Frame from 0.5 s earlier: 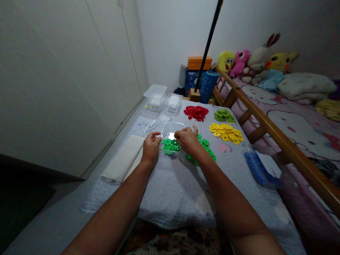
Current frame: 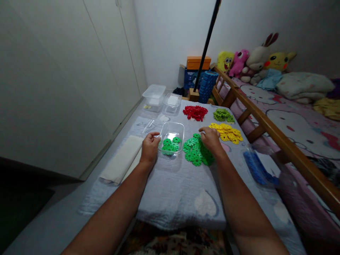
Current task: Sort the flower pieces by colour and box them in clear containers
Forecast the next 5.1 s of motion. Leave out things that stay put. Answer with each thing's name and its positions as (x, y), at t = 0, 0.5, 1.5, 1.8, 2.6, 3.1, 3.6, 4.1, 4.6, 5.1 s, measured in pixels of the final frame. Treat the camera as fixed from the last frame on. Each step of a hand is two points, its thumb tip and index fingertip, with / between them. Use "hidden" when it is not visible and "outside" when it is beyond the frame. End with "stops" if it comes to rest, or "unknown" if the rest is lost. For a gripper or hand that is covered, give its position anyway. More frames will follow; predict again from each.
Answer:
green flower piece: hidden (196, 140) (176, 141) (176, 142) hidden hidden hidden hidden hidden hidden
green flower piece: hidden hidden hidden hidden (187, 139) (190, 129) (176, 140) hidden hidden hidden
right hand: (202, 133)/(198, 132) (196, 138)/(194, 138) (180, 140)/(178, 141) (184, 136)/(181, 133) (189, 140)/(187, 140) (193, 131)/(190, 131) (180, 138)/(176, 137) (189, 134)/(184, 132) (189, 143)/(188, 141) (192, 139)/(191, 139)

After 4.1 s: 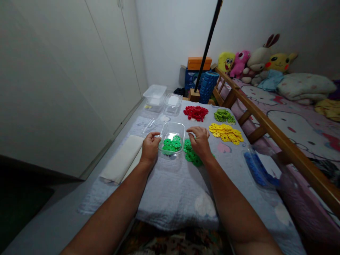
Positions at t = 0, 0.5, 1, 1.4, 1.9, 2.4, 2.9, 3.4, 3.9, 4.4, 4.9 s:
green flower piece: hidden (189, 142) (188, 140) (181, 135) (175, 141) hidden hidden hidden hidden hidden hidden
green flower piece: hidden hidden hidden hidden hidden hidden (188, 146) (189, 135) (175, 146) hidden hidden
right hand: (190, 134)/(185, 132) (189, 144)/(189, 141) (192, 139)/(191, 139) (186, 134)/(184, 133) (180, 139)/(176, 138) (188, 142)/(187, 139) (188, 147)/(188, 143) (192, 134)/(192, 136) (178, 144)/(176, 145) (190, 137)/(187, 136) (187, 150)/(187, 147)

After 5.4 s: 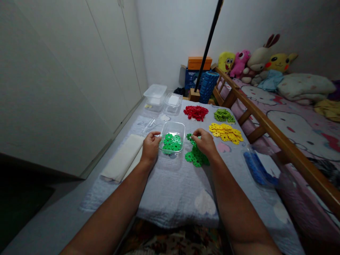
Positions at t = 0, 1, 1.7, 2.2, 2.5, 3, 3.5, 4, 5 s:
green flower piece: hidden hidden (205, 142) (206, 138) (195, 133) (170, 137) hidden hidden hidden
green flower piece: hidden hidden hidden hidden hidden hidden hidden (196, 139) (188, 133)
right hand: (192, 137)/(192, 137) (185, 137)/(181, 135) (206, 145)/(204, 142) (207, 139)/(206, 137) (197, 134)/(196, 133) (177, 138)/(173, 139) (199, 136)/(195, 134) (196, 140)/(197, 137) (192, 133)/(192, 134)

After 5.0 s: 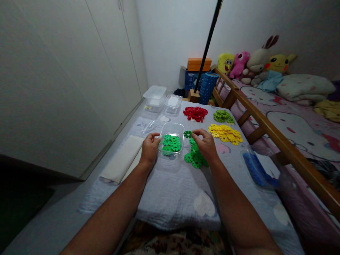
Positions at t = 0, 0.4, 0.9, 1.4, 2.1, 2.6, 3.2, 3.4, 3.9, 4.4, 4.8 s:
green flower piece: (188, 134) (175, 140) hidden hidden hidden hidden hidden hidden hidden hidden hidden
green flower piece: hidden hidden hidden (194, 141) (193, 134) (176, 139) hidden hidden hidden hidden hidden
green flower piece: hidden hidden hidden hidden hidden hidden hidden (188, 158) (188, 157) (191, 144) (176, 140)
right hand: (192, 134)/(191, 135) (179, 141)/(176, 141) (190, 135)/(186, 133) (194, 141)/(195, 140) (195, 133)/(195, 133) (180, 140)/(178, 140) (190, 137)/(186, 136) (190, 145)/(189, 143) (190, 157)/(187, 155) (194, 143)/(193, 144) (180, 141)/(178, 140)

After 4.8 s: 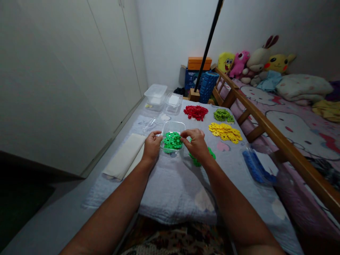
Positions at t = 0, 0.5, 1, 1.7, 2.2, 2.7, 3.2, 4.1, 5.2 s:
green flower piece: hidden hidden (198, 161) (194, 155) (175, 136) hidden hidden hidden hidden
green flower piece: hidden hidden hidden hidden hidden hidden hidden (188, 146) (177, 136)
right hand: (182, 139)/(180, 138) (184, 138)/(180, 136) (199, 160)/(198, 155) (199, 154)/(199, 155) (179, 138)/(177, 137) (190, 136)/(187, 133) (191, 159)/(199, 142) (187, 148)/(187, 144) (182, 133)/(180, 134)

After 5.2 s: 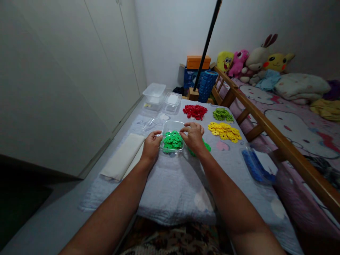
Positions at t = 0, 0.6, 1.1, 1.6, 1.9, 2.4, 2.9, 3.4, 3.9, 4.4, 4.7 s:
green flower piece: hidden hidden hidden hidden (194, 141) (193, 141) (180, 136) (173, 135) hidden hidden hidden
right hand: (182, 132)/(179, 133) (199, 139)/(198, 136) (196, 141)/(196, 139) (194, 141)/(195, 137) (194, 142)/(193, 139) (196, 139)/(196, 139) (185, 132)/(183, 134) (178, 132)/(175, 134) (200, 141)/(197, 139) (194, 144)/(192, 139) (197, 140)/(194, 140)

